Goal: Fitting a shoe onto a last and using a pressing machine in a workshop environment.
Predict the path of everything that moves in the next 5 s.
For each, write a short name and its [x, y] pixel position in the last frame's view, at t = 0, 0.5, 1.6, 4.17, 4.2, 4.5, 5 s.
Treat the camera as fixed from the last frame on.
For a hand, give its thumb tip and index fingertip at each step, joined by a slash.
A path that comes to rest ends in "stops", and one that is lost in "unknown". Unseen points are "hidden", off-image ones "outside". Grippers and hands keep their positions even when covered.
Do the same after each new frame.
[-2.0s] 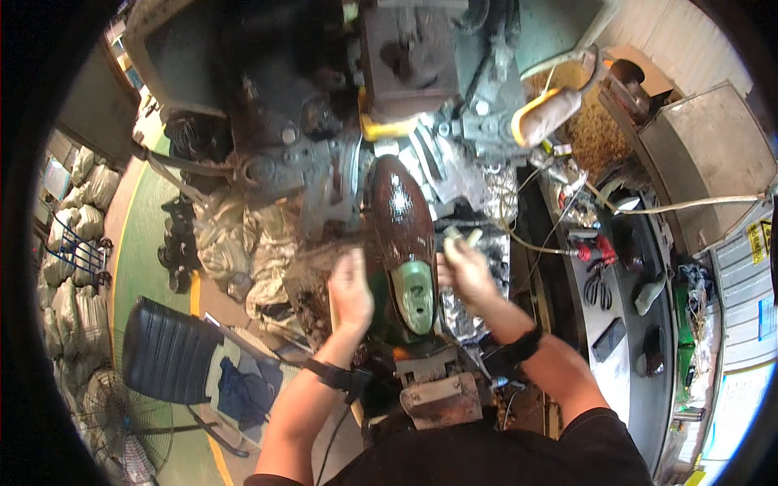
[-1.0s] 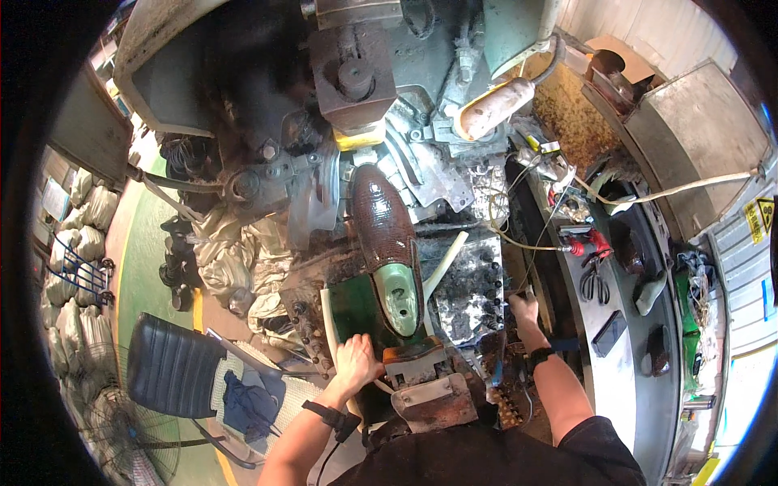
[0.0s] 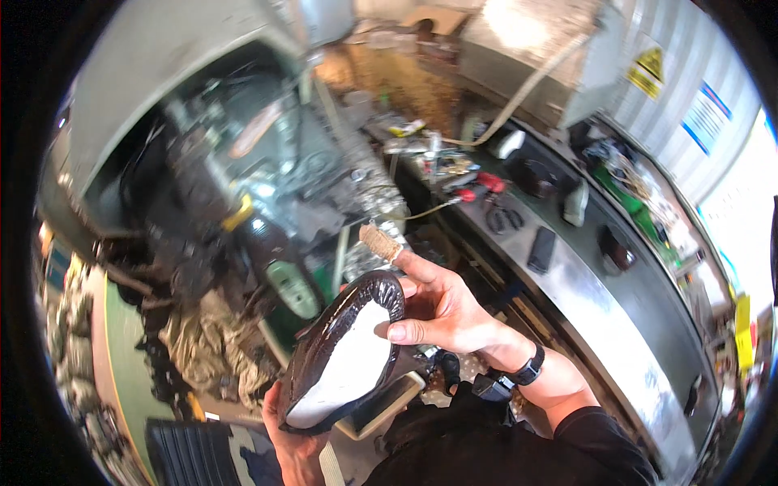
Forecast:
brown patent shoe on last: [340, 355] [511, 306] [587, 340] [686, 349] stops
brown patent shoe on last: [277, 265] [277, 265] hidden [621, 260] [622, 261] [637, 255] [639, 296]
left hand: [276, 384]/[302, 363] [507, 290]/[494, 253] [604, 321]/[627, 299] [491, 276]/[511, 279] [492, 276]/[511, 279] [549, 241]/[540, 229] [601, 332]/[622, 287]
right hand: [388, 328]/[375, 239] [570, 331]/[586, 291] [642, 301]/[635, 291] [599, 276]/[594, 247] [605, 277]/[598, 248] [616, 289]/[610, 278] [599, 334]/[631, 306]

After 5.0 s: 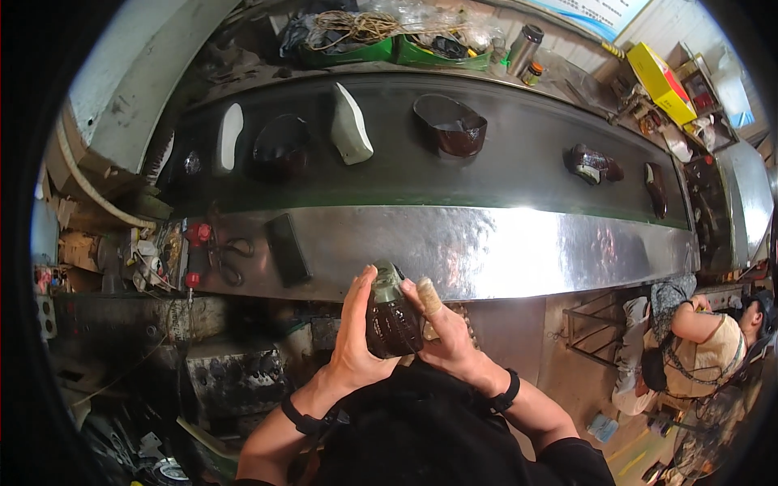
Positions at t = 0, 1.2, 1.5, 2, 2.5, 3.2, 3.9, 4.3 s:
brown patent shoe on last: [391, 316] [584, 170] stops
brown patent leather shoe upper: [450, 126] [450, 126] [471, 128] [525, 214] [511, 238] [511, 238] [410, 252] [355, 298]
pale green shoe last: [350, 126] [350, 126] [350, 126] [370, 114] [434, 252] [409, 266] stops
left hand: [405, 337]/[371, 280] [315, 307]/[309, 294] [348, 244]/[343, 231] [380, 155]/[343, 130] [417, 315]/[436, 309] [379, 301]/[378, 292] [413, 244]/[442, 241] [289, 274]/[327, 285]
right hand: [410, 332]/[417, 282] [519, 178]/[523, 180] [499, 150]/[517, 170] [506, 281]/[526, 250] [463, 292]/[465, 288] [466, 290]/[465, 284] [447, 297]/[479, 218] [417, 370]/[436, 275]

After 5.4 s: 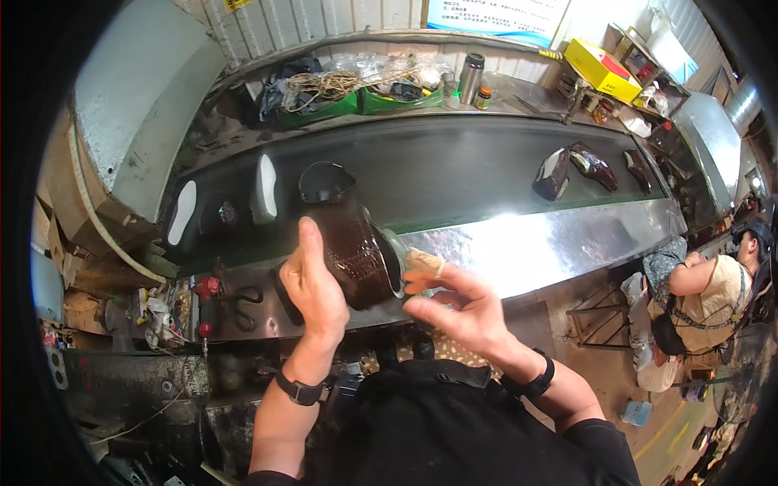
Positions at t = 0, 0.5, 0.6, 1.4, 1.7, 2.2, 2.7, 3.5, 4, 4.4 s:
brown patent leather shoe upper: [350, 249] [375, 241] [382, 227] [404, 273] [399, 280] [382, 291] [273, 449] outside outside outside
pale green shoe last: [395, 252] [409, 282] [411, 286] [422, 308] [419, 313] [419, 320] [333, 476] outside outside outside
left hand: [307, 227]/[338, 241] [379, 243]/[374, 264] [408, 249]/[395, 263] [390, 227]/[382, 232] [384, 243]/[363, 241] [365, 260]/[351, 260] [223, 416]/[219, 417] outside outside outside
right hand: [409, 309]/[413, 261] [424, 258]/[417, 238] [430, 246]/[426, 224] [417, 341]/[438, 310] [416, 341]/[438, 298] [422, 343]/[426, 292] [289, 419]/[276, 389] outside outside/[208, 483] outside

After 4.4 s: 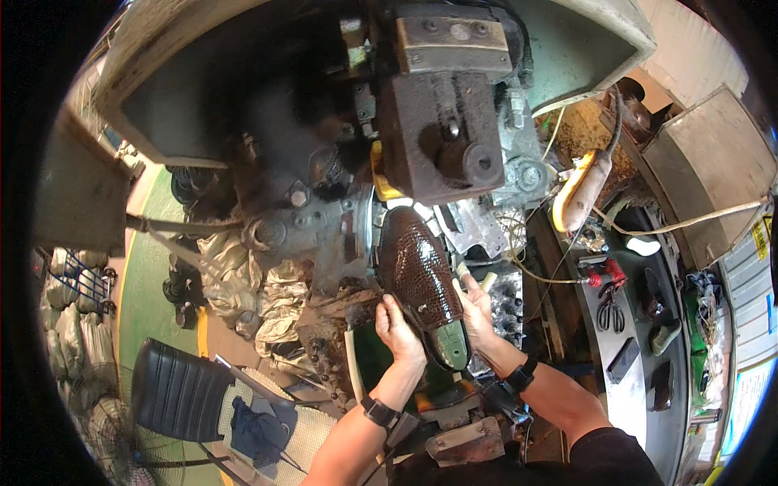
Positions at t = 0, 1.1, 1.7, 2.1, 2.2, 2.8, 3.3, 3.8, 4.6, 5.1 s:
pale green shoe last: [449, 344] [445, 347] [445, 347] [445, 347] [445, 347] [445, 347] [445, 343] [441, 340] [438, 337] [432, 334]
left hand: [382, 297]/[398, 307] [307, 397]/[302, 393] [341, 407]/[337, 403] [332, 378]/[325, 368] [320, 375]/[312, 366] [357, 293]/[368, 284] [384, 290]/[413, 276] [384, 297]/[406, 283] [390, 295]/[409, 280] [406, 315]/[381, 285]
right hand: [452, 282]/[451, 271] [505, 323]/[523, 311] [514, 352]/[517, 346] [532, 335]/[536, 328] [535, 327]/[540, 320] [470, 289]/[475, 263] [461, 290]/[451, 271] [454, 283]/[421, 285] [458, 286]/[419, 295] [482, 328]/[482, 298]

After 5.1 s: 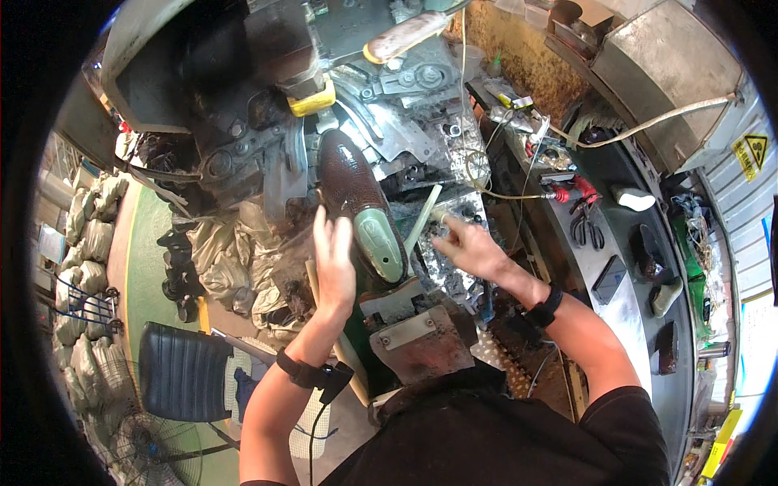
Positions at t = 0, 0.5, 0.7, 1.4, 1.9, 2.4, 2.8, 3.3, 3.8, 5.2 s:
brown patent leather shoe upper: [350, 182] [351, 191] [354, 189] [353, 190] [358, 189] [365, 188] [359, 195] [359, 195] [344, 204] [496, 317]
pale green shoe last: [378, 243] [366, 234] [366, 232] [367, 233] [370, 233] [375, 230] [382, 249] [382, 249] [369, 239] [494, 397]
left hand: [345, 221]/[328, 203] [393, 241]/[333, 208] [391, 240]/[333, 205] [387, 241]/[330, 209] [393, 239]/[332, 209] [377, 224]/[342, 193] [366, 231]/[335, 203] [375, 235]/[349, 202] [306, 261]/[316, 254] [453, 315]/[484, 297]
right hand: [434, 238]/[435, 212] [436, 254]/[436, 243] [436, 252]/[436, 242] [434, 252]/[437, 247] [437, 251]/[437, 245] [440, 251]/[439, 244] [443, 248]/[442, 239] [450, 237]/[445, 221] [368, 264]/[400, 186] [493, 321]/[489, 261]

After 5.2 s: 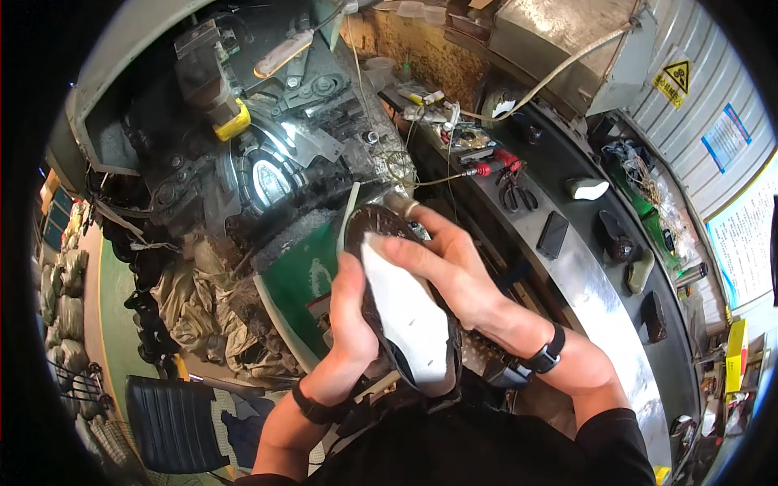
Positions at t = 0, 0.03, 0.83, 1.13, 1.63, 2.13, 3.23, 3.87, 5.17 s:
brown patent leather shoe upper: [379, 231] [380, 226] [445, 242] [475, 231] [571, 315] [623, 318] [681, 388] stops
pale green shoe last: [407, 316] [406, 314] [439, 315] [462, 318] [522, 325] [584, 322] [675, 408] stops
brown patent leather shoe upper: [653, 316] [653, 316] [653, 316] [653, 316] [653, 316] [653, 316] [653, 316] [594, 366] [594, 302]
pale green shoe last: [639, 271] [639, 271] [639, 271] [639, 271] [639, 271] [639, 271] [636, 291] [573, 332] hidden
left hand: [357, 254]/[392, 242] [346, 252]/[384, 237] [427, 294]/[430, 242] [452, 253]/[475, 250] [564, 250]/[575, 267] [639, 276]/[633, 286] [542, 276]/[535, 278] [603, 328]/[600, 331] [630, 251]/[636, 282]
right hand: [389, 245]/[388, 209] [389, 246]/[390, 208] [460, 251]/[458, 210] [503, 225]/[483, 224] [604, 244]/[580, 254] [656, 278]/[642, 279] [632, 302]/[657, 291] [619, 357]/[644, 354] [634, 326]/[653, 317]

